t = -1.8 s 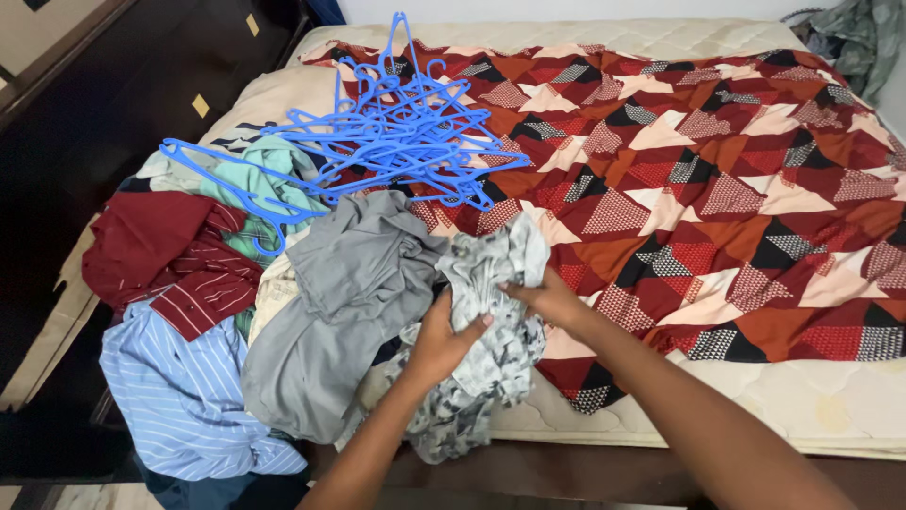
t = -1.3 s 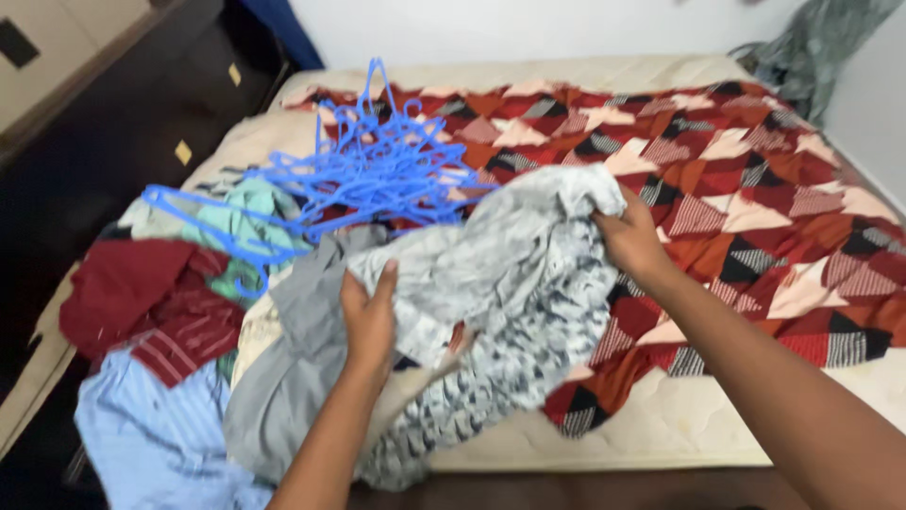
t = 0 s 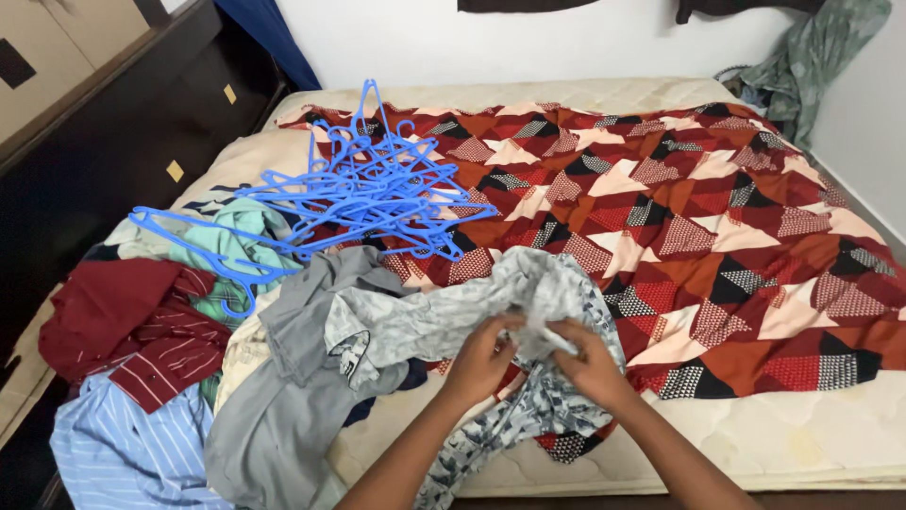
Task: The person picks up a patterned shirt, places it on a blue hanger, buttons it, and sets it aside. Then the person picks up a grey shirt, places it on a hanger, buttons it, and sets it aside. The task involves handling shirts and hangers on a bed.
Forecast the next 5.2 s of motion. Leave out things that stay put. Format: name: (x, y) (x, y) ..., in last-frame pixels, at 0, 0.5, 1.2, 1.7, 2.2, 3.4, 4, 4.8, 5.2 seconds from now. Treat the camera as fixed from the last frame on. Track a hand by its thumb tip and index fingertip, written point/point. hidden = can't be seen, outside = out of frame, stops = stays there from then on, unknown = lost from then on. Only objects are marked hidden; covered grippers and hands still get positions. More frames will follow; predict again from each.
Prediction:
grey and white patterned shirt: (524, 319) (501, 315) (470, 310) (459, 332) (479, 315) (494, 345) (506, 338) (533, 324) (525, 298)
left hand: (516, 341)/(520, 323) (426, 277)/(416, 258) (532, 358)/(510, 327) (506, 292)/(483, 276) (446, 294)/(441, 303) (435, 235)/(448, 233) (416, 269)/(404, 247) (520, 308)/(517, 258) (417, 297)/(422, 271)
right hand: (559, 355)/(546, 329) (576, 365)/(599, 344) (530, 323)/(534, 328) (517, 338)/(511, 303) (571, 285)/(556, 272) (538, 314)/(542, 294) (580, 282)/(575, 266) (602, 225)/(598, 268) (749, 163)/(729, 204)

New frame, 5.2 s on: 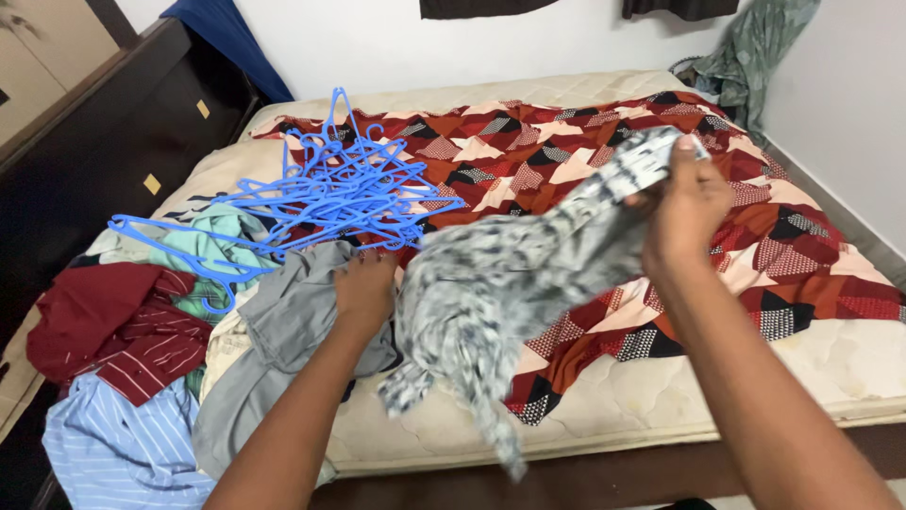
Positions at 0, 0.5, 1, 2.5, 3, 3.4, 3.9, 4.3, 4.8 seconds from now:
grey and white patterned shirt: (495, 283) (538, 336) (600, 362) (556, 312) (560, 303) stops
blue plastic hanger: (198, 262) (198, 262) (198, 262) (198, 262) (198, 262) (203, 220) (324, 176) (474, 320) (491, 336)
left hand: (391, 285)/(396, 260) (566, 259)/(556, 231) (601, 328)/(605, 313) (424, 355)/(414, 333) (315, 239)/(316, 232) (233, 245)/(235, 242) (297, 173)/(309, 156) (464, 338)/(469, 329) (447, 342)/(420, 304)
right hand: (681, 145)/(665, 183) (625, 193)/(614, 209) (781, 250)/(738, 253) (463, 361)/(504, 313) (469, 375)/(511, 321) (470, 375)/(512, 321) (468, 369)/(507, 318) (508, 322)/(489, 341) (515, 348)/(518, 342)

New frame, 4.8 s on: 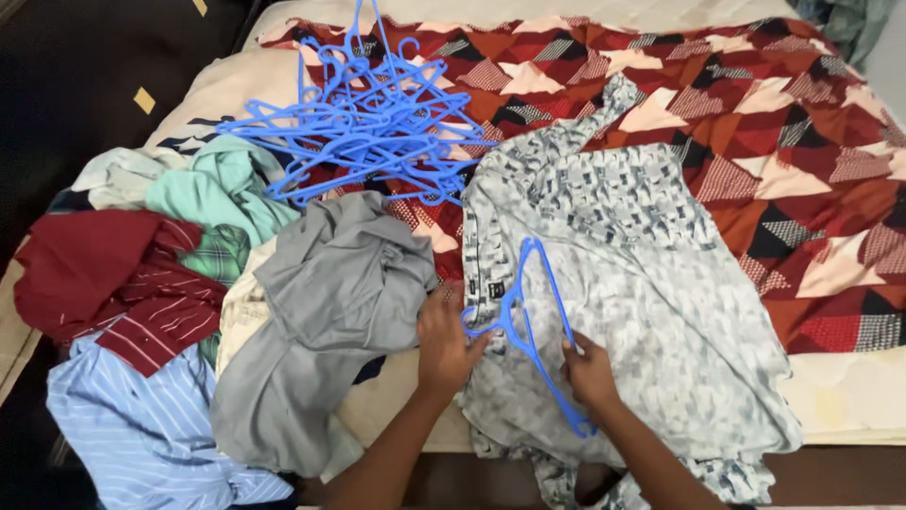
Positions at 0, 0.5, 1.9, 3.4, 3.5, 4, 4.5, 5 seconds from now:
grey and white patterned shirt: (616, 290) (605, 294) (610, 292) (592, 292) (595, 291) (592, 292) (596, 293) (597, 278)
blue plastic hanger: (538, 329) (517, 301) (496, 269) stops
left hand: (490, 338)/(461, 295) (468, 363)/(460, 366) (512, 343)/(509, 322) (467, 273)/(471, 248) (466, 251)/(469, 223) (476, 200)/(480, 172) (483, 237)/(485, 235) (491, 257)/(518, 236)
right hand: (564, 342)/(565, 333) (541, 308)/(541, 298) (529, 370)/(523, 329) (544, 386)/(570, 328) (543, 385)/(569, 326) (536, 382)/(568, 323) (538, 382)/(571, 326) (521, 268)/(529, 229)

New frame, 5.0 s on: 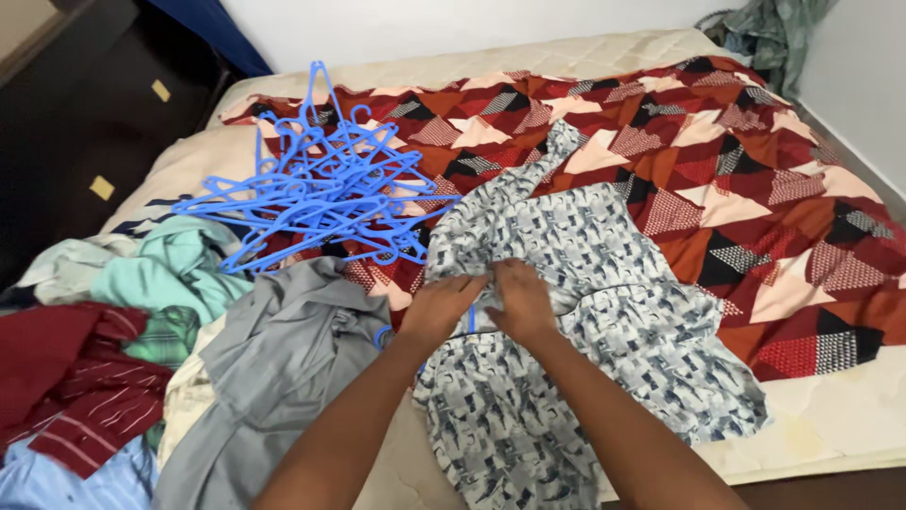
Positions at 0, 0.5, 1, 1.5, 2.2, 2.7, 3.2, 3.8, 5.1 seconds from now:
grey and white patterned shirt: (573, 312) (584, 324) (565, 318) (563, 319) (576, 324) (578, 330) (565, 336) (573, 342) (566, 334)
left hand: (457, 301)/(482, 279) (444, 313)/(453, 305) (450, 326)/(455, 317) (433, 347)/(444, 339) (447, 363)/(442, 321) (450, 382)/(451, 370) (443, 385)/(443, 369) (460, 381)/(453, 351) (466, 345)/(471, 343)
right hand: (491, 310)/(494, 270) (519, 290)/(504, 269) (600, 249)/(594, 249) (688, 205)/(661, 192) (667, 332)/(691, 306) (487, 395)/(477, 354) (655, 416)/(658, 391) (636, 355)/(629, 344) (484, 362)/(484, 354)

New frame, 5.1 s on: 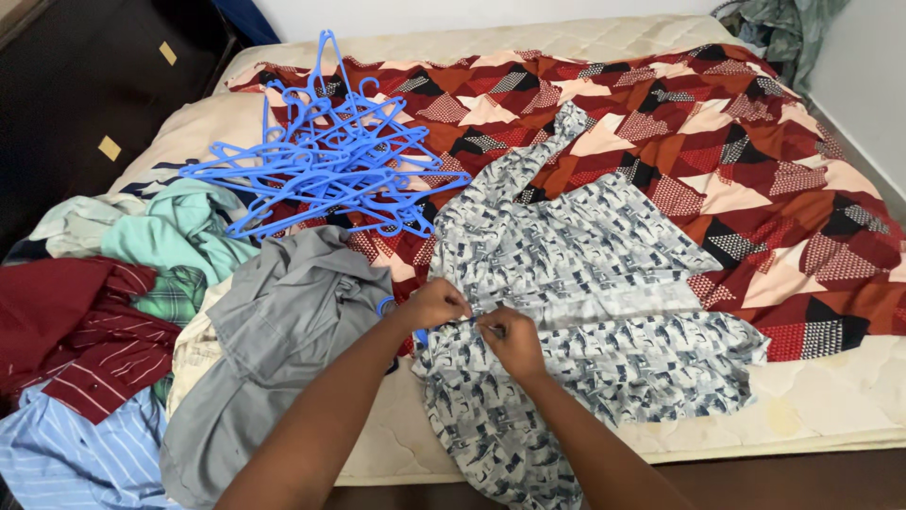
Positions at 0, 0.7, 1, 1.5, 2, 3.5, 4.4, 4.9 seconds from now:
right hand: (480, 329)/(480, 322) (478, 327)/(479, 321) (478, 328)/(477, 321) (478, 328)/(477, 322) (478, 326)/(478, 320) (485, 309)/(484, 307) (484, 319)/(482, 313) (492, 322)/(490, 322)

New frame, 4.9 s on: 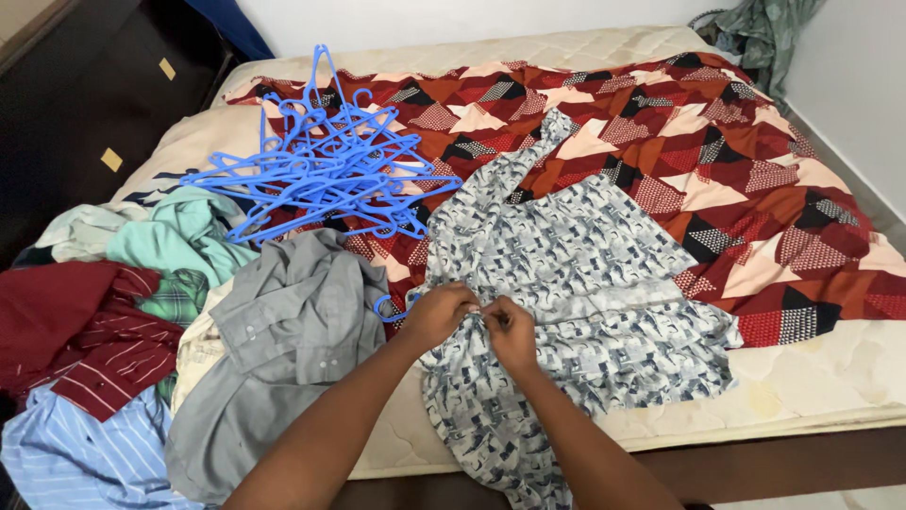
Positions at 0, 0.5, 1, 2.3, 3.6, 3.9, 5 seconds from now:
left hand: (474, 308)/(474, 306) (433, 340)/(441, 325) (458, 384)/(445, 324) (460, 378)/(453, 314) (504, 322)/(510, 310) (516, 303)/(513, 300) (501, 304)/(503, 303)
right hand: (488, 317)/(486, 316) (504, 354)/(508, 320) (512, 397)/(538, 336) (515, 387)/(537, 323) (516, 332)/(520, 322) (522, 320)/(523, 312) (523, 313)/(520, 303)

